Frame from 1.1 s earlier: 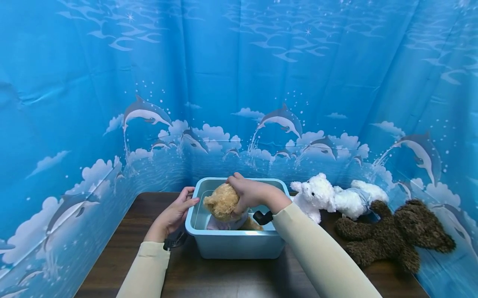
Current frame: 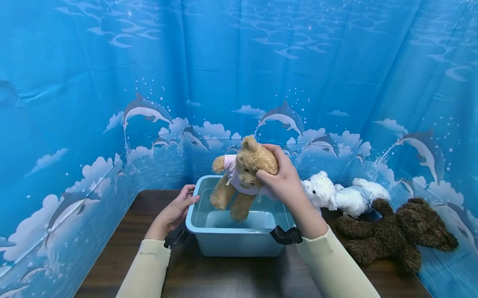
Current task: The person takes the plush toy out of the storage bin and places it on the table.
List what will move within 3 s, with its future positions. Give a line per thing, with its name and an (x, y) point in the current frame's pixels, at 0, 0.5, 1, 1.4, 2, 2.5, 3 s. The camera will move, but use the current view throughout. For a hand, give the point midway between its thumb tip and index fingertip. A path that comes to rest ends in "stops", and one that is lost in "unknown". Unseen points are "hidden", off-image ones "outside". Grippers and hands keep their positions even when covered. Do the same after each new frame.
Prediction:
tan teddy bear in pink hoodie: (243, 176) (281, 173) (346, 176) (385, 199) (368, 231) (356, 238) (348, 241)
right hand: (252, 159) (295, 153) (388, 163) (440, 189) (407, 219) (386, 222) (374, 228)

